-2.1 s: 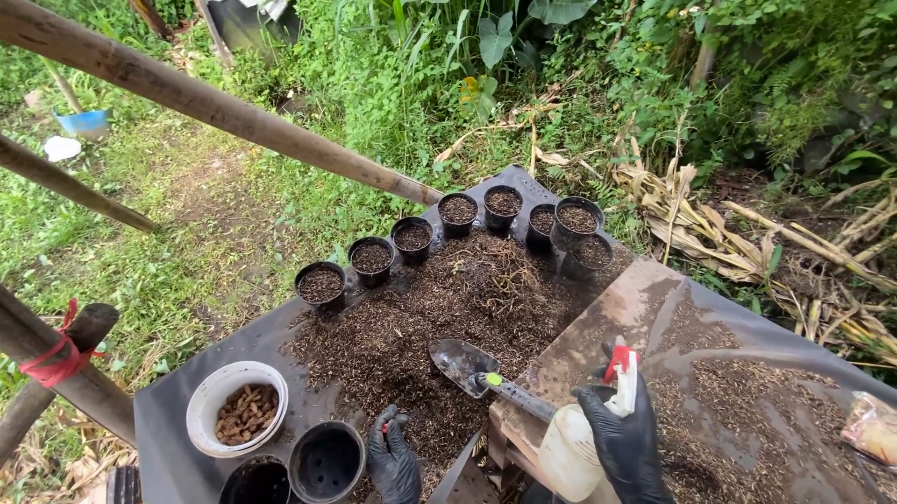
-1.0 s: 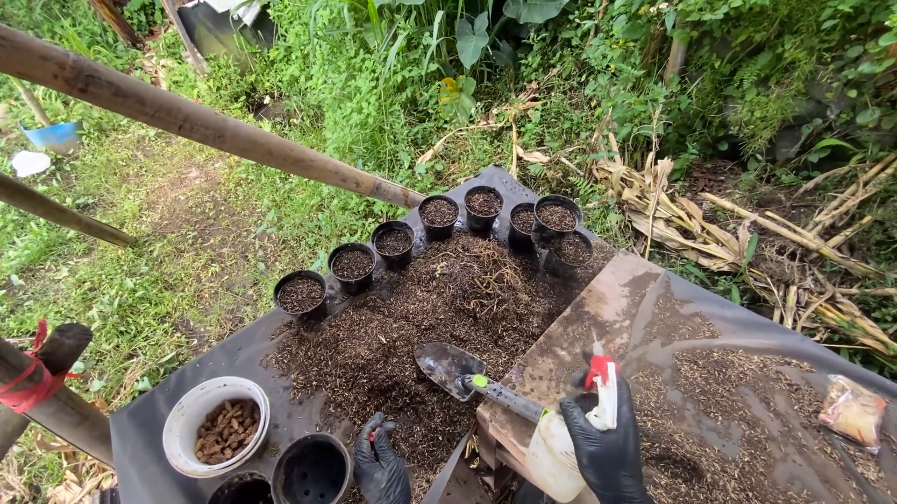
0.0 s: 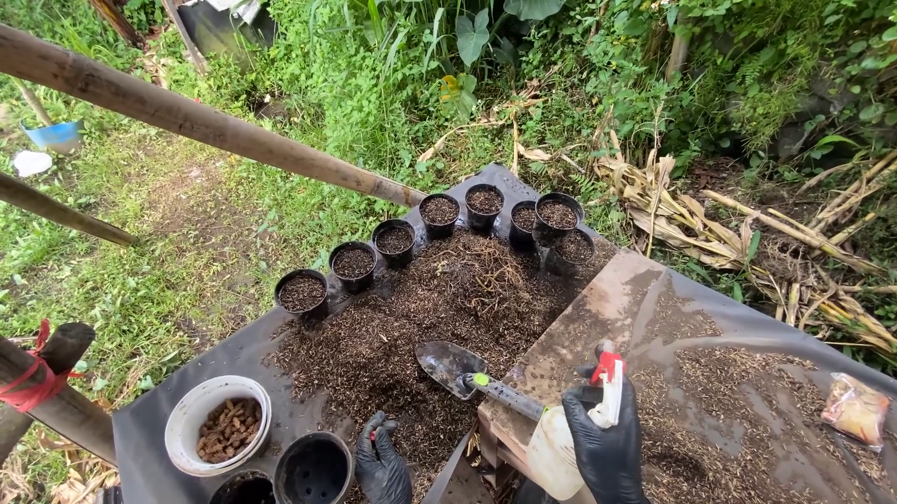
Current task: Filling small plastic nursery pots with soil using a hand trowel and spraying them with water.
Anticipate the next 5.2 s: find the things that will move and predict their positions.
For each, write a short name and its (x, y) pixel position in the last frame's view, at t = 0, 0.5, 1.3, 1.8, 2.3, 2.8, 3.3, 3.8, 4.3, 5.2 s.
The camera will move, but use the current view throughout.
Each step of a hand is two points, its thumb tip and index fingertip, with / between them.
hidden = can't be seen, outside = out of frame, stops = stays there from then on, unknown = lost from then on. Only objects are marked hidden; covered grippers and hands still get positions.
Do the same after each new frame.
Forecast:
right hand: (571, 399)/(594, 355) (573, 395)/(600, 360) (574, 397)/(596, 359) (566, 402)/(588, 363) (586, 382)/(614, 353) (579, 382)/(603, 350) (585, 379)/(610, 354) (569, 385)/(588, 351) (554, 394)/(569, 361) (543, 409)/(561, 365)

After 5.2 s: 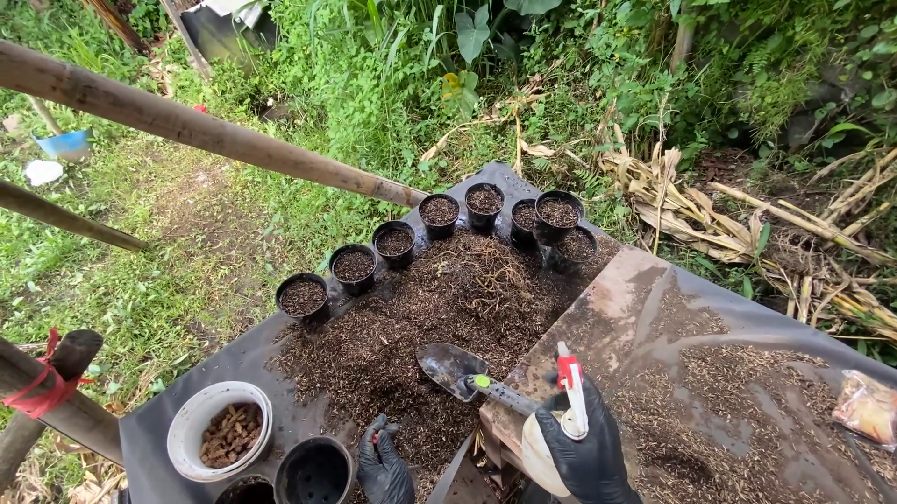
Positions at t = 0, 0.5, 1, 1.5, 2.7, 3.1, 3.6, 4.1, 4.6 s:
white spray bottle with red trigger: (554, 433) (553, 434) (551, 433) (550, 434) (539, 438) (528, 446) (523, 453) (522, 457) (539, 432)
right hand: (543, 413)/(561, 367) (542, 410)/(554, 370) (540, 408)/(555, 367) (536, 408)/(549, 372) (517, 422)/(526, 368) (508, 441)/(506, 395) (498, 454)/(495, 403) (501, 454)/(498, 403) (529, 410)/(543, 366)

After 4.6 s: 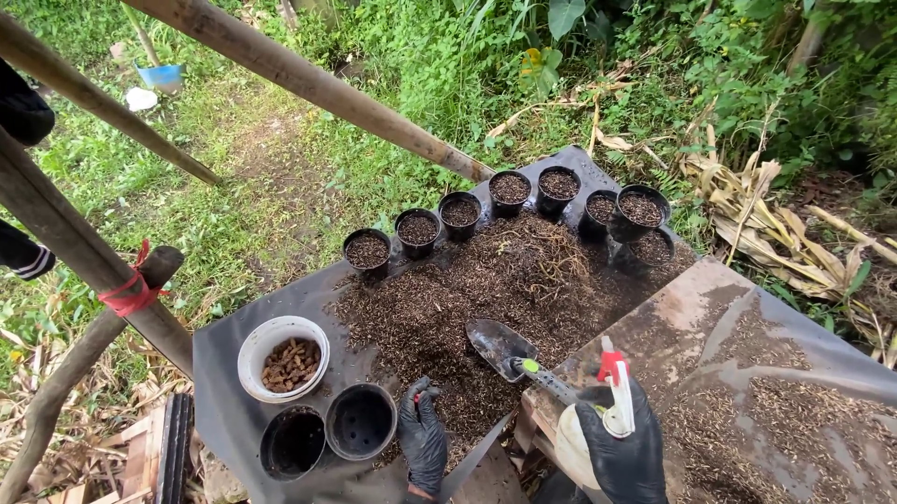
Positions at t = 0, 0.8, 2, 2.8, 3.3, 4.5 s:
white spray bottle with red trigger: (590, 427) (591, 426) (596, 423) (594, 424) (576, 411) (537, 416)
right hand: (582, 403)/(604, 363) (590, 404)/(605, 369) (593, 400)/(628, 359) (593, 400)/(633, 356) (568, 382)/(583, 335) (515, 406)/(511, 350)

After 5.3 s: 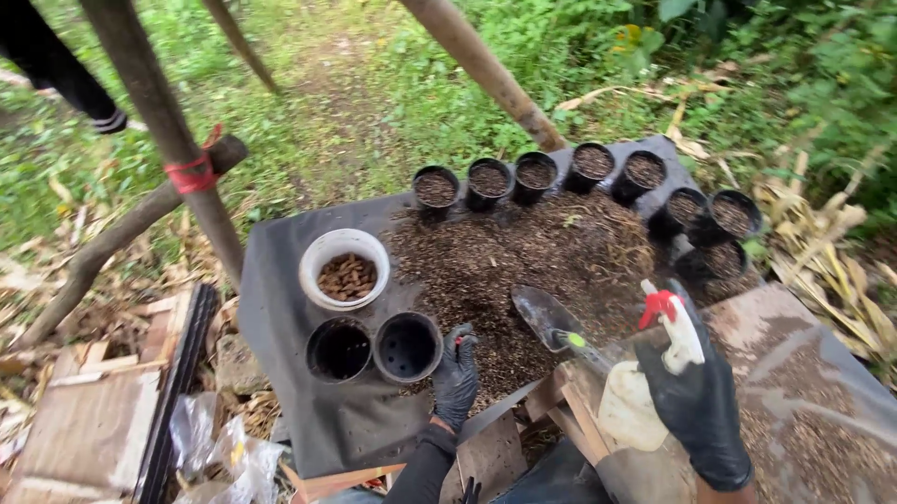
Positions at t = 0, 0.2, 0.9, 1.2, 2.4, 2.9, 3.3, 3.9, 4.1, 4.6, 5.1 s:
white spray bottle with red trigger: (646, 381) (689, 401) (729, 437) (734, 443) (745, 444) (736, 436) stops
right hand: (641, 341)/(672, 286) (679, 335)/(711, 294) (724, 361)/(784, 326) (728, 358)/(772, 340) (751, 353)/(764, 353) (727, 355)/(740, 349) (743, 352)/(738, 363) (735, 354)/(736, 336) (727, 347)/(732, 345) (741, 358)/(739, 352) (738, 364)/(732, 356)

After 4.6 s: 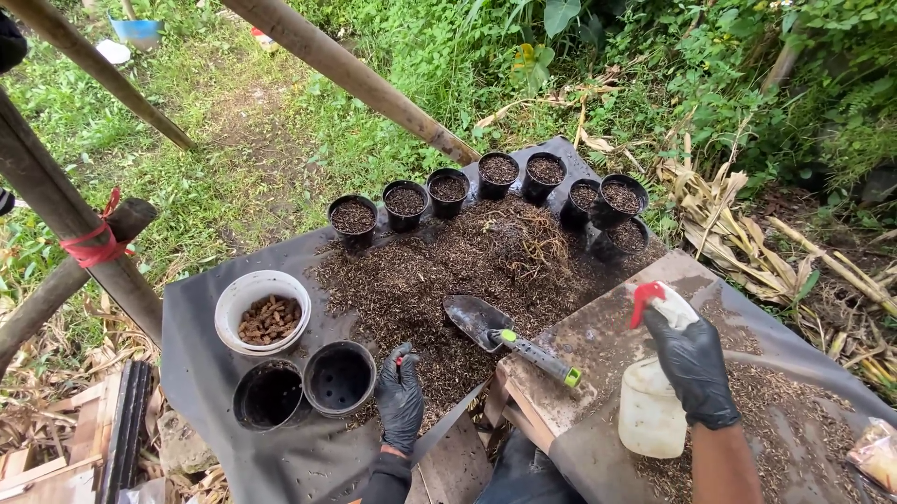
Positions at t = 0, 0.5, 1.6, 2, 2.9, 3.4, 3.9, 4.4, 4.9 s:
white spray bottle with red trigger: (655, 384) (653, 386) (642, 386) (590, 385) (599, 402) (597, 390) (609, 386) (630, 393) (630, 392)
small red nozzle cap: (399, 361) (401, 359) (403, 355) (498, 322) (542, 340) (546, 334) (558, 329) (587, 327) (589, 325)
left hand: (408, 358)/(414, 352) (407, 357)/(414, 351) (413, 349)/(408, 339) (485, 313)/(504, 307) (536, 344)/(549, 320) (551, 344)/(547, 308) (558, 346)/(566, 337) (575, 340)/(581, 340) (588, 331)/(598, 338)
right hand: (644, 317)/(644, 312) (642, 322)/(640, 317) (643, 320)/(646, 306) (579, 361)/(565, 328) (574, 375)/(576, 342) (573, 367)/(578, 339) (585, 364)/(589, 334) (616, 361)/(618, 331) (616, 363)/(624, 334)

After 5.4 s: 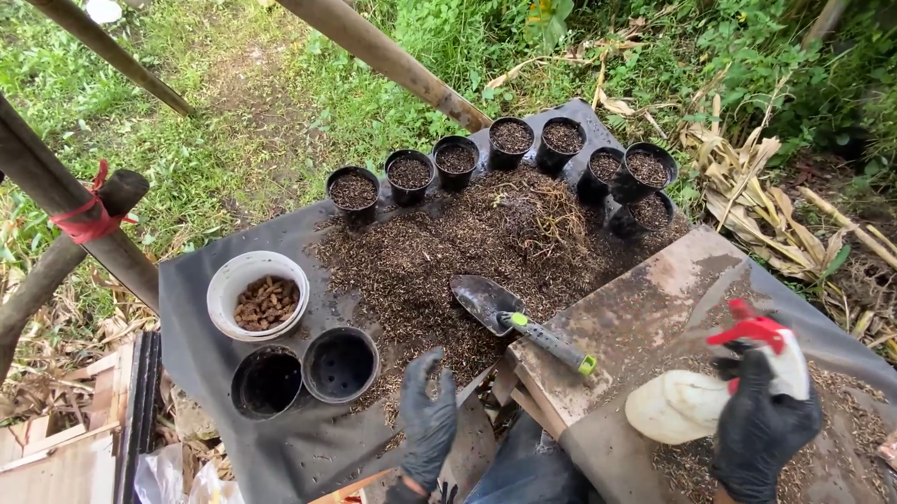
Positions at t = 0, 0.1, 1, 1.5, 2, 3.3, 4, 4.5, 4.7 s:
white spray bottle with red trigger: (701, 398) (713, 388) (682, 384) stops
hand trowel with grey-green handle: (510, 316) (510, 316) (510, 316) (510, 316) (429, 297) (426, 320) (400, 297) (394, 275) (372, 288)
small red nozzle cap: (737, 307) (784, 304) (719, 301) stops
left hand: (446, 370)/(441, 351) (436, 367)/(419, 342) (444, 332)/(383, 290) (431, 318)/(387, 291) (392, 324)/(368, 299) (406, 332)/(363, 308) (410, 330)/(358, 309) (400, 323)/(351, 311) (401, 325)/(352, 315)
right hand: (762, 341)/(774, 321) (785, 342)/(793, 323) (732, 410)/(815, 394) (528, 348)/(536, 306) (448, 315)/(444, 301) (430, 336)/(430, 318) (398, 318)/(399, 307) (393, 275)/(386, 271) (363, 298)/(366, 288)

